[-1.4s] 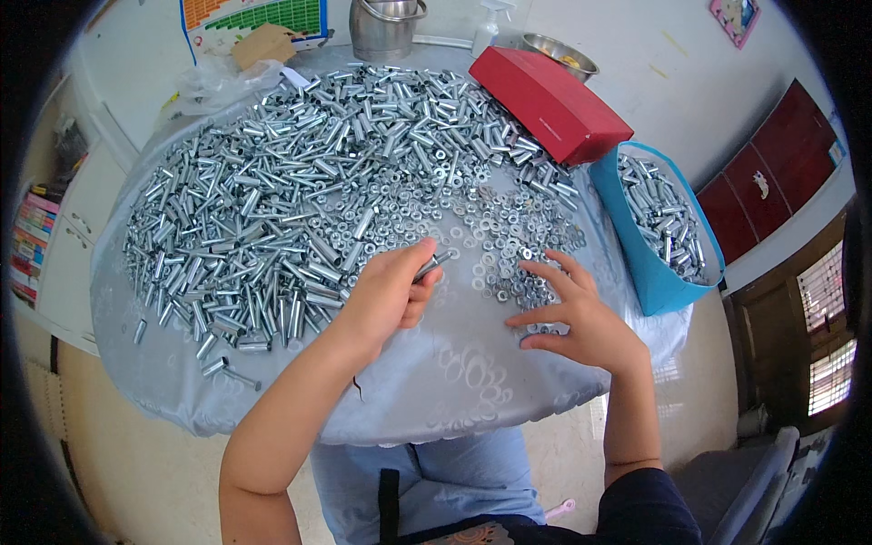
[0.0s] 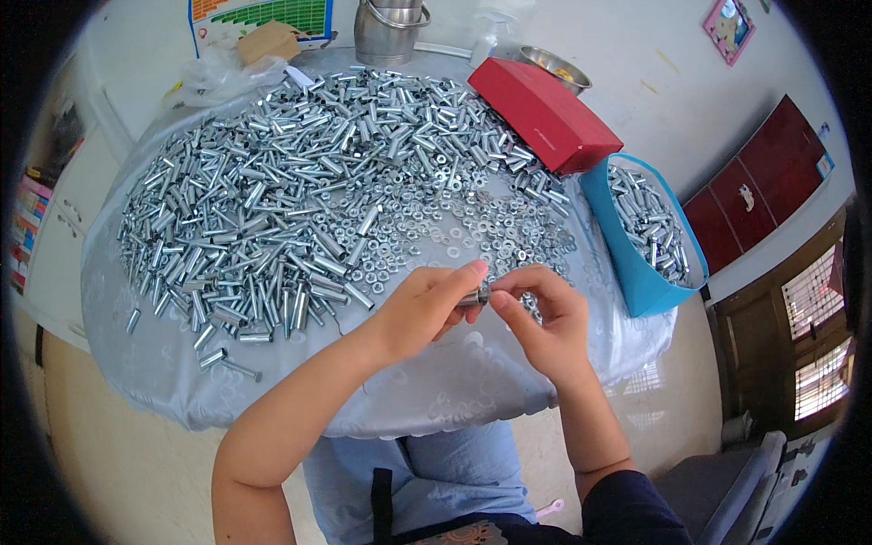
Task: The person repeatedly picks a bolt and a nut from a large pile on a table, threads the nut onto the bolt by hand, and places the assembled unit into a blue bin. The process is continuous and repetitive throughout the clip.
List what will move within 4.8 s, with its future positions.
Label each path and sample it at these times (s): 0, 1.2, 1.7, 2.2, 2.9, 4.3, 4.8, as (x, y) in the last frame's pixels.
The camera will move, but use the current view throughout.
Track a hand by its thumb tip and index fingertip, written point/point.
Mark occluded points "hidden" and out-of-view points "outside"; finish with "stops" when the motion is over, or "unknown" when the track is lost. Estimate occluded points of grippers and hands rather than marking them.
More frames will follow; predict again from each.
steel hex nut: hidden hidden hidden hidden (525, 296) (493, 310) (489, 312)
left hand: (481, 272)/(469, 316) (494, 296)/(492, 313) (488, 277)/(486, 298) (488, 282)/(486, 306) (474, 295)/(478, 312) (480, 302)/(481, 315) (471, 292)/(476, 308)
right hand: (492, 302)/(498, 292) (518, 310)/(522, 296) (496, 310)/(501, 289) (524, 317)/(524, 287) (527, 306)/(529, 287) (488, 322)/(497, 300) (488, 326)/(493, 300)

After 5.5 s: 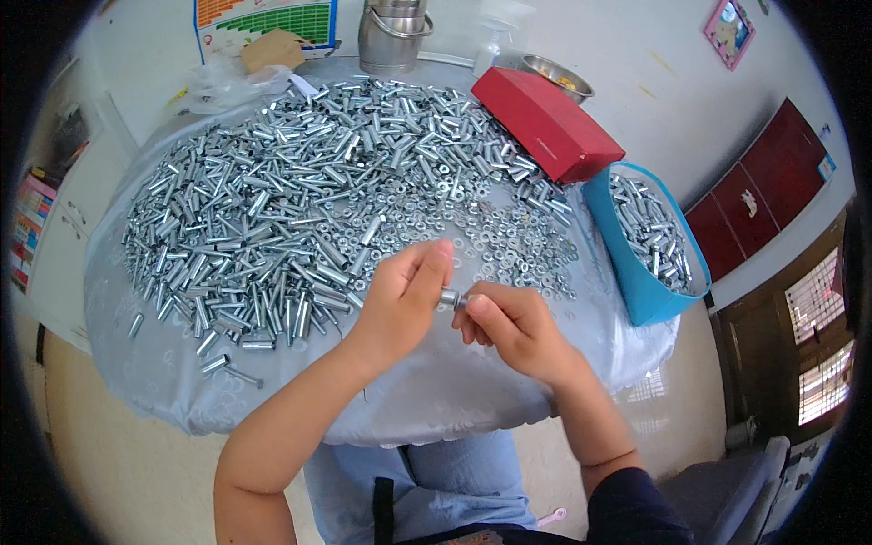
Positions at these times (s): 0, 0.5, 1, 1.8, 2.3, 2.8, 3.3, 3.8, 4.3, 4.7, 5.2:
steel bolt with sleeve: (446, 297) (429, 279) (421, 274) (422, 278) (423, 282) (419, 275) (420, 278) (431, 289) (438, 287) (598, 166) hidden
flat steel washer: (455, 300) (439, 280) (432, 275) (433, 280) (433, 283) (429, 276) (428, 279) (440, 291) hidden hidden hidden
steel hex nut: (465, 301) (451, 281) (441, 274) (443, 278) (442, 283) (439, 275) (438, 278) (447, 293) (456, 288) hidden hidden
left hand: (445, 243)/(441, 283) (419, 234)/(420, 274) (415, 229)/(412, 265) (417, 233)/(415, 269) (418, 236)/(418, 274) (412, 233)/(413, 270) (414, 232)/(411, 268) (424, 244)/(426, 279) (429, 245)/(432, 270) (424, 243)/(432, 263) (415, 234)/(425, 252)
right hand: (464, 314)/(465, 326) (465, 321)/(448, 268) (465, 318)/(448, 268) (471, 326)/(449, 282) (471, 323)/(449, 281) (465, 321)/(442, 279) (466, 316)/(442, 268) (461, 310)/(455, 279) (455, 300)/(450, 274) (600, 189)/(584, 188) (580, 200)/(579, 190)

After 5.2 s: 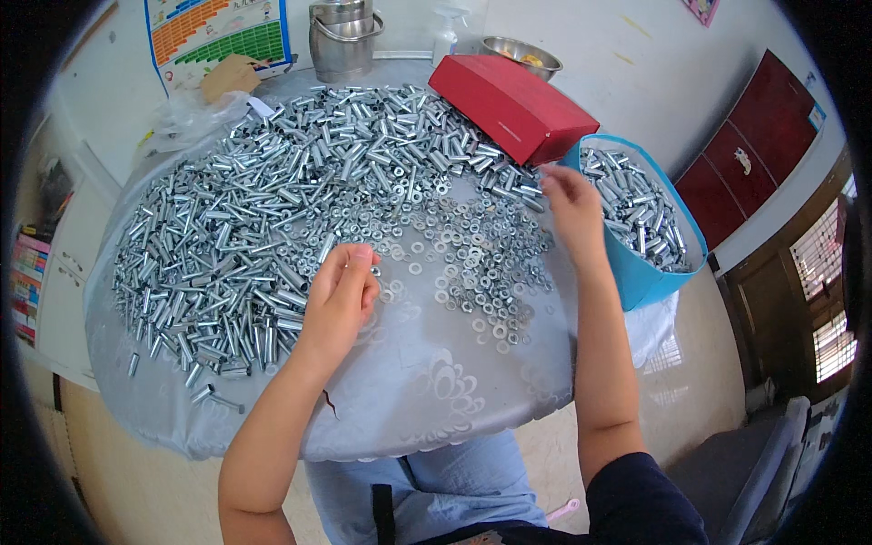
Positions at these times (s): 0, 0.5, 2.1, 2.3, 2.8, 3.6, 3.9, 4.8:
steel bolt: hidden hidden hidden (387, 286) (392, 288) (398, 288) (406, 280) (397, 271)
steel sleeve tube: hidden (529, 200) (422, 257) (412, 277) (409, 283) (394, 291) (393, 287) (388, 275)
left hand: (361, 249)/(377, 263) (259, 220)/(255, 226) (385, 265)/(388, 263) (382, 261)/(386, 263) (384, 261)/(388, 271) (394, 245)/(411, 286) (402, 254)/(395, 306) (380, 245)/(373, 306)
right hand: (547, 183)/(545, 172) (530, 210)/(529, 197) (444, 265)/(423, 249) (433, 283)/(412, 269) (428, 290)/(408, 276) (416, 278)/(408, 266) (423, 271)/(420, 266) (484, 326)/(484, 312)

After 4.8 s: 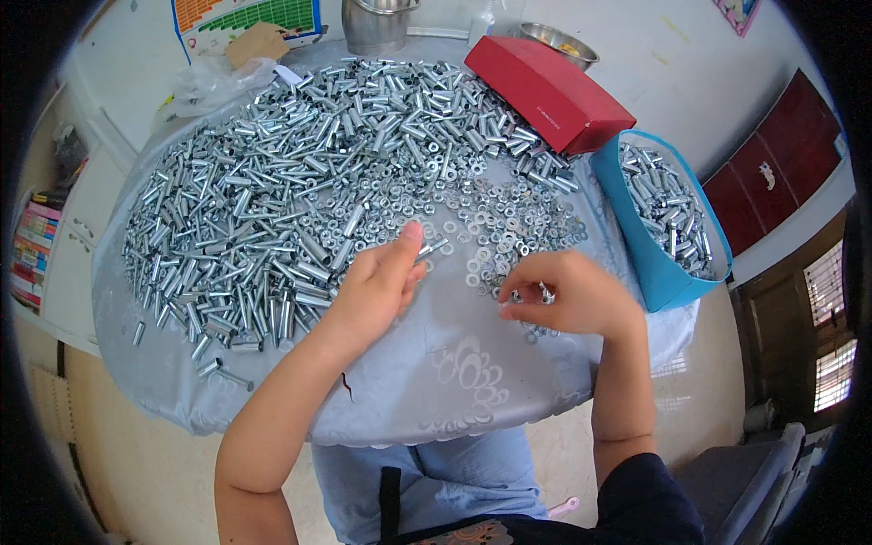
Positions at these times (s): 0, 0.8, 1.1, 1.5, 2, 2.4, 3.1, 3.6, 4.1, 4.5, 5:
steel bolt: (431, 249) (436, 256) (452, 270) (455, 275) (457, 278) (464, 294) (479, 328) (478, 322) (478, 320) (475, 312) (448, 273)
flat steel washer: hidden hidden hidden hidden hidden (556, 382) (498, 326) (498, 321) (501, 317) (498, 310) (471, 338)
left hand: (415, 221)/(401, 285) (430, 235)/(410, 282) (447, 252)/(432, 296) (451, 258)/(433, 301) (456, 260)/(435, 303) (464, 273)/(444, 315) (481, 302)/(440, 347) (478, 290)/(434, 341) (477, 292)/(431, 339) (473, 285)/(433, 333) (444, 249)/(419, 299)
right hand: (514, 314)/(515, 300) (536, 378)/(538, 352) (544, 417)/(545, 400) (544, 413)/(547, 404) (543, 413)/(546, 405) (557, 387)/(563, 383) (506, 332)/(514, 322) (503, 330)/(514, 323) (504, 326)/(513, 315) (500, 319)/(512, 310) (483, 349)/(484, 330)

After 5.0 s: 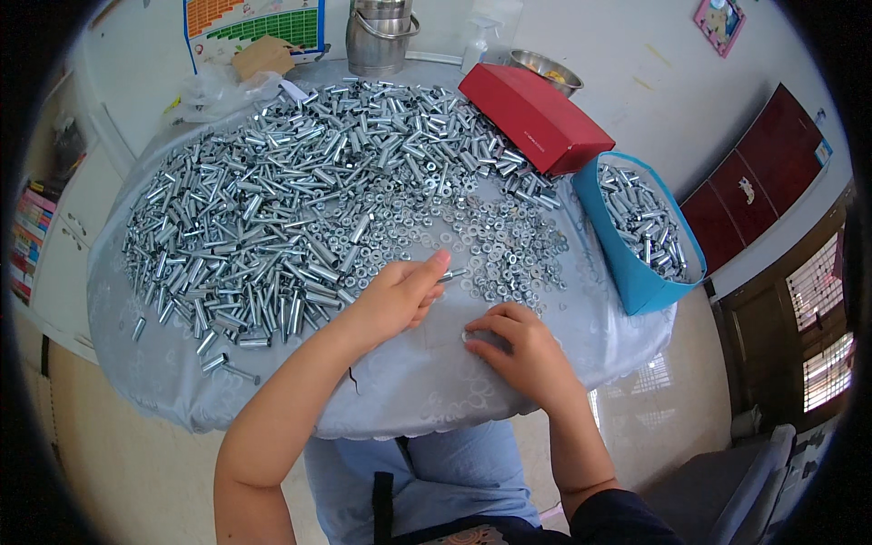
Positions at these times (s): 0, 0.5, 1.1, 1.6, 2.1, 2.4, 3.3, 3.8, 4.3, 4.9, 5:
steel bolt: (448, 275) (463, 295) (464, 297) (454, 297) (464, 298) (465, 304) (467, 311) (468, 310) (475, 322) stops
flat steel washer: hidden (512, 290) (478, 298) (452, 300) hidden hidden hidden hidden hidden hidden hidden
small spring washer: hidden hidden hidden hidden hidden hidden (538, 330) (543, 332) (489, 319) (475, 321) (477, 320)
left hand: (445, 253)/(422, 298) (462, 275)/(435, 314) (464, 278)/(441, 317) (457, 269)/(437, 320) (465, 282)/(419, 317) (465, 287)/(416, 314) (469, 294)/(426, 320) (469, 293)/(424, 320) (476, 306)/(437, 340) stops
right hand: (477, 347)/(478, 329) (501, 306)/(507, 293) (485, 304)/(488, 291) (465, 328)/(469, 298) (523, 333)/(526, 307) (548, 330)/(550, 316) (546, 336)/(546, 327) (545, 342)/(549, 323) (491, 326)/(503, 302) (484, 325)/(496, 308) (484, 324)/(497, 309)

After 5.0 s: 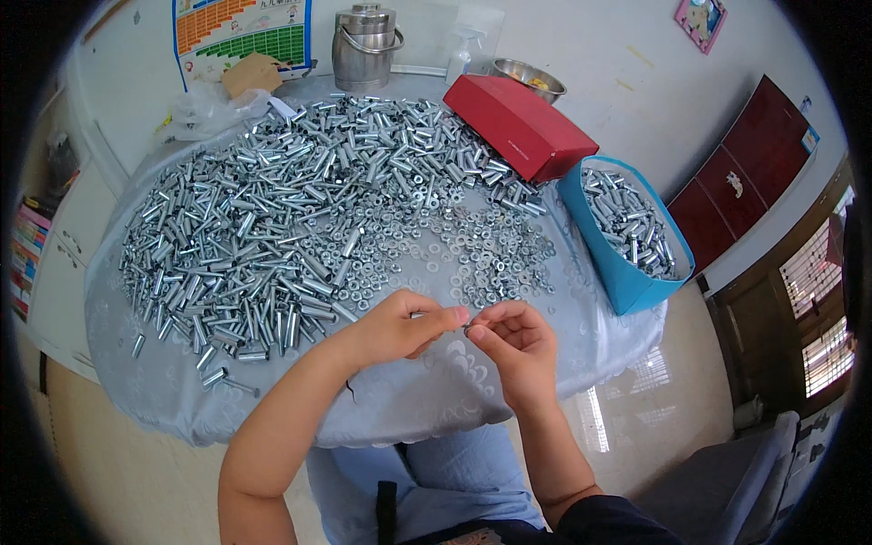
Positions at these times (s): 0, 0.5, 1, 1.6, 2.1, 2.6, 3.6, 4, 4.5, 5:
steel bolt: (461, 326) hidden hidden (455, 313) (462, 322) (453, 312) (423, 292) stops
steel hex nut: hidden hidden hidden (522, 333) (502, 318) (465, 309) (435, 290) stops
left hand: (464, 313)/(436, 348) (465, 315)/(432, 350) (467, 309)/(430, 342) (458, 299)/(424, 328) (464, 309)/(435, 337) (454, 289)/(420, 324) (421, 264)/(405, 313) stops
right hand: (474, 331)/(486, 315) (472, 328)/(482, 316) (459, 334)/(465, 312) (522, 342)/(529, 330) (502, 331)/(508, 311) (463, 321)/(466, 298) (433, 297)/(439, 301) (434, 305)/(441, 308) (434, 307)/(434, 300) (433, 311)/(433, 302)

